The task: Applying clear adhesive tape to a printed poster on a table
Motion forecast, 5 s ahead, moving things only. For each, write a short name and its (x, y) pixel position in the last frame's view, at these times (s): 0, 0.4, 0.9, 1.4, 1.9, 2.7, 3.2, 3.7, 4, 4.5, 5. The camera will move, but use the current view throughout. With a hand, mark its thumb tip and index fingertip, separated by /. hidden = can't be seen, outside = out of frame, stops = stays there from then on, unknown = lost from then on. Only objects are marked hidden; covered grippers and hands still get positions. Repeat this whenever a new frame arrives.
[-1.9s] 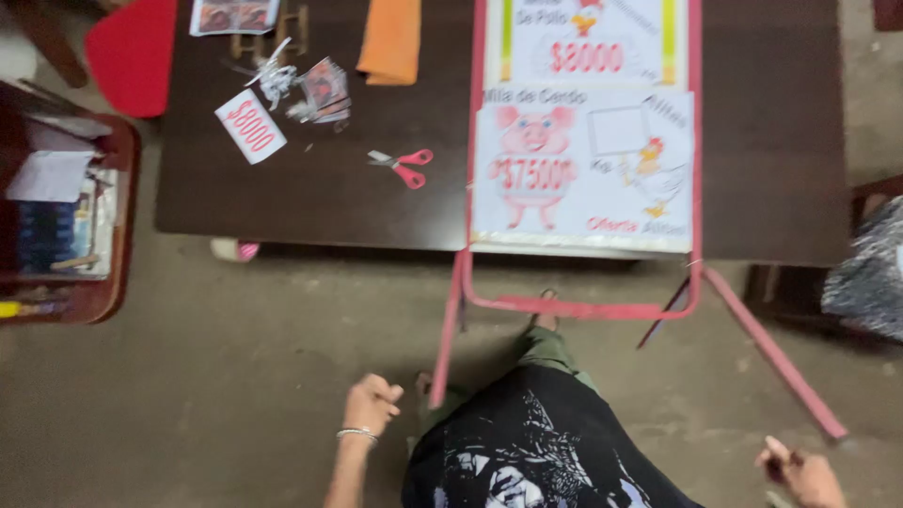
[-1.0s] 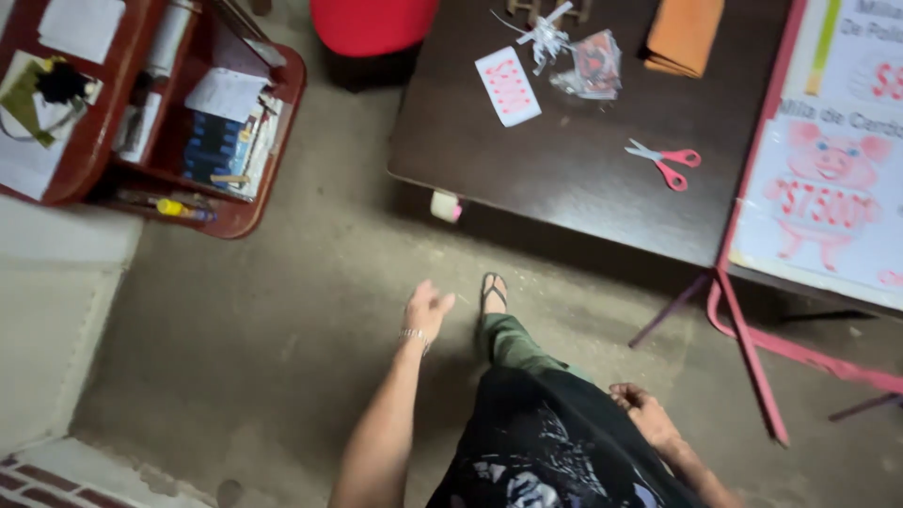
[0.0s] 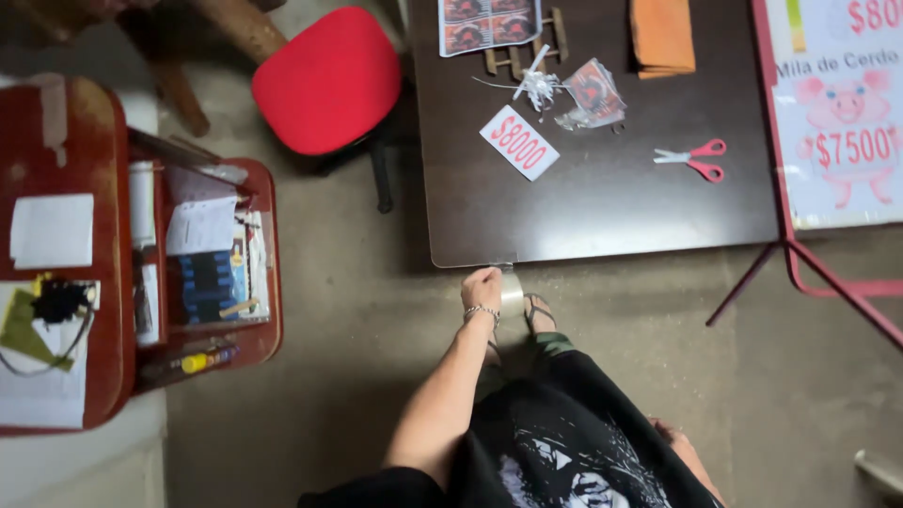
roll of clear tape: (508, 289) (547, 331) (685, 453) outside outside (809, 207) (833, 269) outside outside outside outside
strip of clear tape: hidden hidden hidden hidden hidden outside outside (855, 314) (708, 366) (675, 340) (681, 342)
left hand: (499, 268)/(497, 267) (549, 308)/(554, 307) (704, 433)/(704, 432) outside outside (791, 231)/(797, 191) (839, 266)/(790, 228) (706, 495)/(693, 478) outside (660, 488)/(659, 488) (661, 491)/(659, 490)
right hand: (647, 423)/(640, 420) (646, 417)/(657, 394) (721, 441)/(721, 436) outside outside outside outside (768, 214)/(769, 205) (655, 257)/(653, 258) (628, 246)/(631, 244) (634, 253)/(638, 243)

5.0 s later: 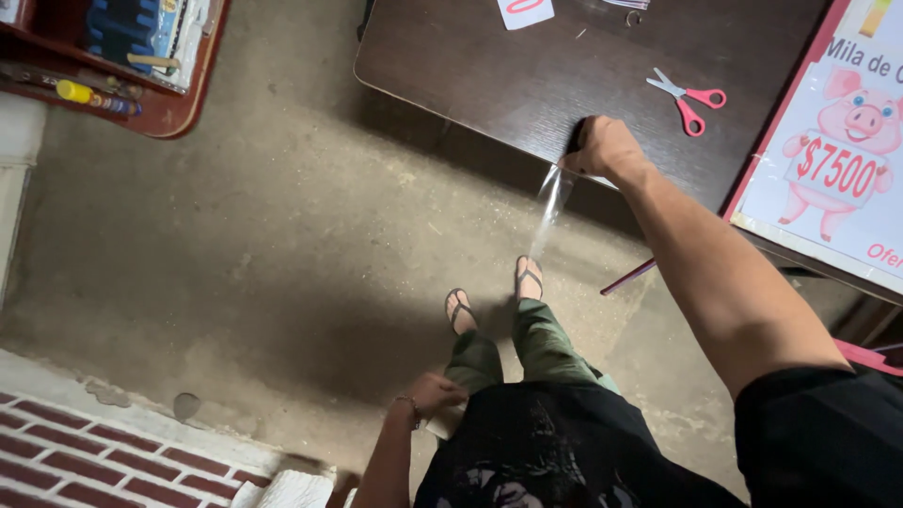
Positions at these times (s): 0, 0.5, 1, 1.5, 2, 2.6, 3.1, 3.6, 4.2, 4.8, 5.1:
roll of clear tape: (444, 419) (446, 420) (450, 422) (453, 413) (453, 414) (445, 416) (417, 437) (411, 360) (432, 228) (398, 175) (410, 159)
red-handled scissors: (686, 97) (683, 96) (684, 108) (584, 177) (511, 409) (490, 404) (483, 402) (629, 143) (646, 110) stops
strip of clear tape: (538, 243) (537, 249) (519, 262) (497, 296) (493, 305) (486, 309) (504, 262) (504, 262) hidden hidden hidden
left hand: (466, 399)/(466, 399) (467, 398)/(468, 396) (469, 397)/(468, 396) (469, 395)/(470, 391) (472, 392)/(472, 385) (467, 394)/(467, 385) (442, 421)/(443, 413) (422, 357)/(426, 347) (447, 232)/(451, 228) (402, 148)/(411, 146) (417, 133)/(430, 129)
right hand: (564, 167)/(575, 158) (682, 103)/(682, 110) (693, 131)/(698, 104) (561, 198)/(577, 203) (521, 430)/(515, 413) (492, 426)/(488, 405) (488, 427)/(484, 412) (627, 176)/(632, 167) (586, 164)/(566, 143) (398, 188)/(402, 199) (407, 153)/(412, 176)

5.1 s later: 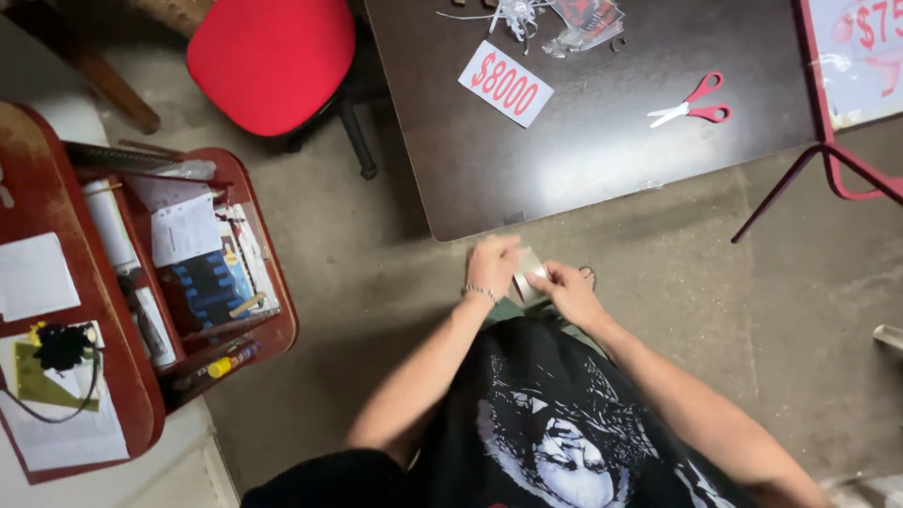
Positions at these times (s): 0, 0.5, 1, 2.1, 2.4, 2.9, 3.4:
roll of clear tape: (529, 277) (522, 256) (519, 255) (515, 243) stops
strip of clear tape: hidden hidden hidden (643, 205) (652, 208) (763, 308) hidden
left hand: (515, 250)/(521, 239) (519, 225)/(517, 222) (524, 222)/(493, 206) (434, 343)/(424, 334) (477, 303)/(465, 288) (730, 293)/(717, 250) outside
right hand: (526, 275)/(541, 288) (520, 251)/(529, 263) (519, 252)/(525, 262) (650, 197)/(644, 203) (655, 196)/(653, 195) (742, 288)/(741, 285) outside

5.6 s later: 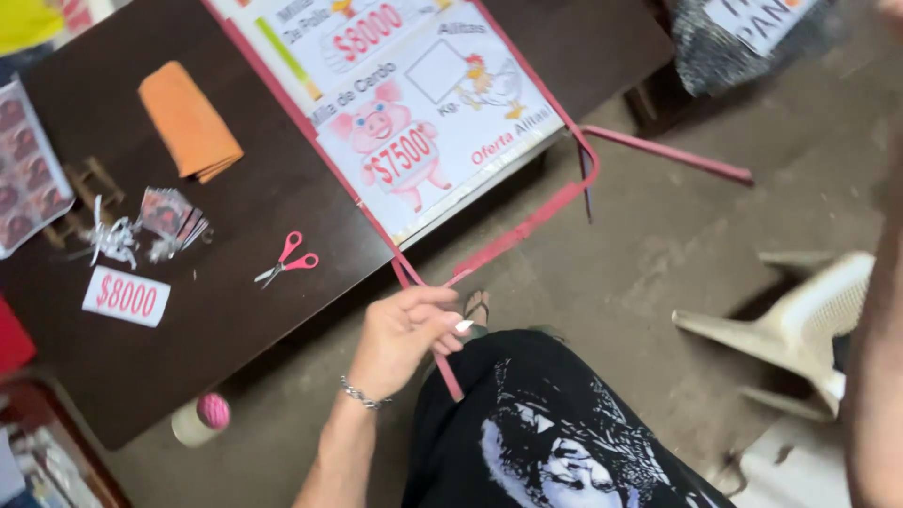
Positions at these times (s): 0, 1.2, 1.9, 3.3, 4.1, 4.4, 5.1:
strip of clear tape: (487, 313) (524, 159) (483, 179) (477, 174) stops
left hand: (456, 319)/(458, 298) (394, 253)/(393, 257) (388, 249)/(380, 249) (385, 238)/(384, 242) stops
right hand: outside/(825, 3) (619, 66)/(626, 46) (572, 107)/(574, 104) (566, 108)/(566, 108) stops

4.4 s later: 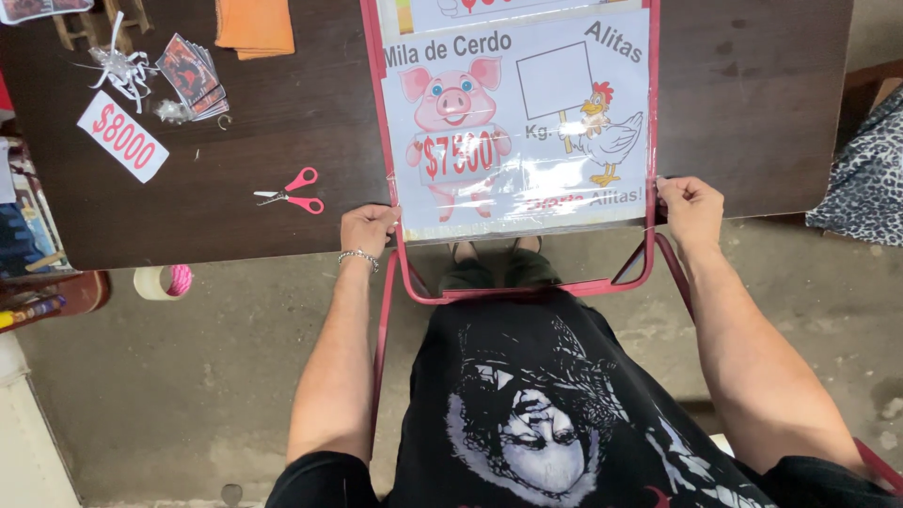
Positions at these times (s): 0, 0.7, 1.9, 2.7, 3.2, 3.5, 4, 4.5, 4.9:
right hand: (662, 184)/(661, 186) (660, 185)/(660, 187) (676, 192)/(673, 194) (687, 187)/(685, 196) (680, 188)/(679, 195) (679, 186)/(677, 196) (677, 182)/(675, 199) stops

